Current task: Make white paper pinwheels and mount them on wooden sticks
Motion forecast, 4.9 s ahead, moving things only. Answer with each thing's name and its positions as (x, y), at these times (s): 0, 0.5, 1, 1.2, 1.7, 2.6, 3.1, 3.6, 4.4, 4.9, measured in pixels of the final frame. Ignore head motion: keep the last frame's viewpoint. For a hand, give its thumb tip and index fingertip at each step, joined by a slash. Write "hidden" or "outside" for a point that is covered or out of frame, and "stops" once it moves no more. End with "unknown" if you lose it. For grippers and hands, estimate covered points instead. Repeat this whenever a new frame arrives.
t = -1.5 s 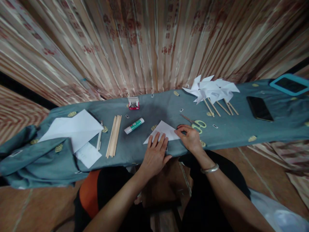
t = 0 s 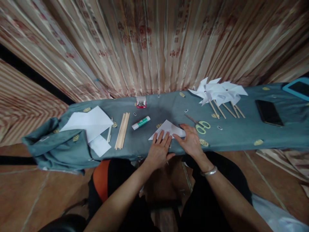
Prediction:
white square sheet of paper: (167, 130) (167, 130) (167, 130) (167, 130) (168, 131) (167, 131) (167, 131) (166, 131) (173, 128) (162, 131)
left hand: (174, 154)/(172, 137) (173, 154)/(171, 137) (172, 154)/(171, 137) (171, 154)/(171, 137) (156, 158)/(156, 141) (154, 156)/(154, 141) (153, 156)/(153, 142) (152, 155)/(152, 141) (164, 148)/(166, 134) (166, 145)/(168, 146)
right hand: (174, 133)/(179, 125) (173, 134)/(178, 126) (178, 134)/(181, 125) (184, 133)/(185, 126) (189, 134)/(185, 128) (179, 135)/(183, 130) (186, 134)/(183, 130) (183, 134)/(182, 132) (186, 142)/(183, 143) (180, 147)/(171, 143)

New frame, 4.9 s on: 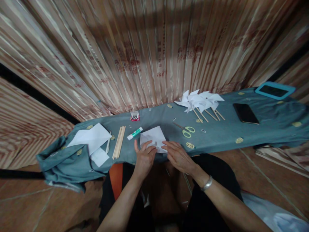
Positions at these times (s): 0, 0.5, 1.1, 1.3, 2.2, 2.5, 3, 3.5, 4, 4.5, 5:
white square sheet of paper: (153, 139) (155, 149) (155, 149) (153, 148) (150, 146) (150, 147) (150, 147) (150, 147) (150, 147) (150, 146) (153, 148)
left hand: (156, 151)/(159, 152) (147, 157)/(152, 158) (146, 160)/(151, 159) (145, 158)/(150, 157) (155, 164)/(156, 151) (156, 166)/(156, 151) (157, 167)/(155, 150) unknown
right hand: (169, 152)/(161, 149) (167, 150)/(162, 148) (165, 156)/(159, 156) (164, 154)/(160, 156) (159, 145)/(158, 144) (159, 145)/(158, 145) (159, 144)/(157, 145) (159, 144)/(157, 145) (157, 147)/(157, 144) (157, 151)/(157, 142) (169, 146)/(168, 139)

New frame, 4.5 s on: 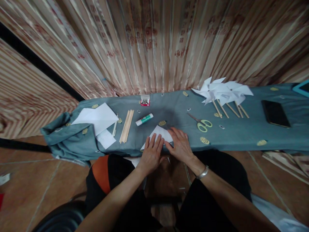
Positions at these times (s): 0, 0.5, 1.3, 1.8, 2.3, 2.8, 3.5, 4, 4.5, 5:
white square sheet of paper: (159, 135) (161, 136) (161, 137) (159, 135) (165, 134) (164, 133) (174, 125) (174, 120) (176, 127) (176, 132)
left hand: (164, 156)/(164, 139) (155, 155)/(157, 139) (144, 155)/(144, 140) (144, 153)/(144, 139) (160, 156)/(165, 142) (160, 159)/(163, 143) (147, 160)/(150, 145) (144, 124)/(142, 118) (165, 131)/(167, 134) (168, 133)/(165, 126)
right hand: (166, 141)/(167, 131) (180, 137)/(179, 130) (186, 137)/(180, 131) (177, 136)/(176, 128) (182, 134)/(182, 127) (184, 134)/(184, 127) (192, 128)/(195, 126) (199, 127)/(197, 124) (204, 127)/(202, 124) (197, 125)/(192, 121)

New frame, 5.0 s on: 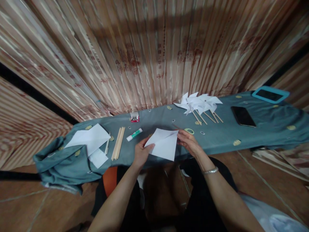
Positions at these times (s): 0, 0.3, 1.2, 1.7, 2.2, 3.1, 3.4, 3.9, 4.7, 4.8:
white square sheet of paper: (163, 143) (164, 142) (149, 126) (142, 120) (154, 127) (147, 122) (150, 123) (152, 124) stops
green-handled scissors: (187, 131) (187, 131) (182, 137) (172, 146) (168, 146) (169, 148) stops
left hand: (155, 145)/(153, 139) (156, 142)/(154, 136) (142, 129)/(139, 124) (136, 126)/(134, 123) (146, 130)/(145, 126) (139, 128)/(136, 123) (142, 128)/(139, 124) (144, 129)/(142, 124) stops
right hand: (177, 135)/(175, 132) (175, 134)/(175, 135) (181, 138)/(183, 135) (175, 147)/(168, 147) (169, 148)/(165, 148) (170, 152)/(164, 150) (168, 153)/(164, 151) stops

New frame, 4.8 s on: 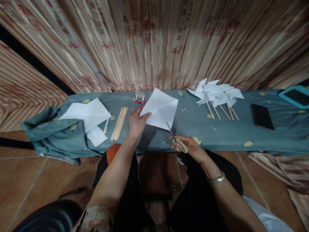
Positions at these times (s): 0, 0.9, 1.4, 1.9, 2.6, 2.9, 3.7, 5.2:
white square sheet of paper: (160, 110) (163, 112) (163, 112) (165, 113) (167, 114) (167, 114) (169, 116) (169, 116)
left hand: (151, 113)/(149, 107) (153, 115)/(151, 109) (154, 115)/(152, 109) (155, 117)/(154, 110) (157, 119)/(156, 113) stops
right hand: (174, 144)/(168, 139) (173, 143)/(168, 139) (173, 143)/(169, 140) (173, 144)/(172, 137) (174, 143)/(173, 142) (173, 144)/(174, 141) (174, 143)/(172, 140) (173, 145)/(175, 144)

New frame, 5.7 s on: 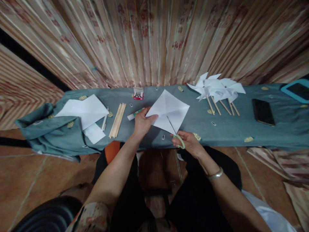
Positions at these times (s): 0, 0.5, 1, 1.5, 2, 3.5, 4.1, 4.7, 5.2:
white square sheet of paper: (168, 112) (167, 111) (160, 110) (169, 133) (178, 117) (150, 100) (153, 102) stops
green-handled scissors: (176, 133) (176, 134) (193, 132) (192, 125) (199, 118) (167, 134) stops
left hand: (158, 116)/(156, 109) (156, 115)/(155, 108) (151, 114)/(149, 109) (160, 130)/(162, 124) (143, 107)/(153, 111) (154, 109)/(147, 101) (156, 110)/(149, 101) (156, 110)/(149, 101) (158, 112)/(152, 105)
right hand: (171, 142)/(172, 139) (170, 143)/(169, 139) (189, 136)/(185, 131) (184, 132)/(186, 123) (188, 121)/(192, 117) (162, 140)/(161, 139) stops

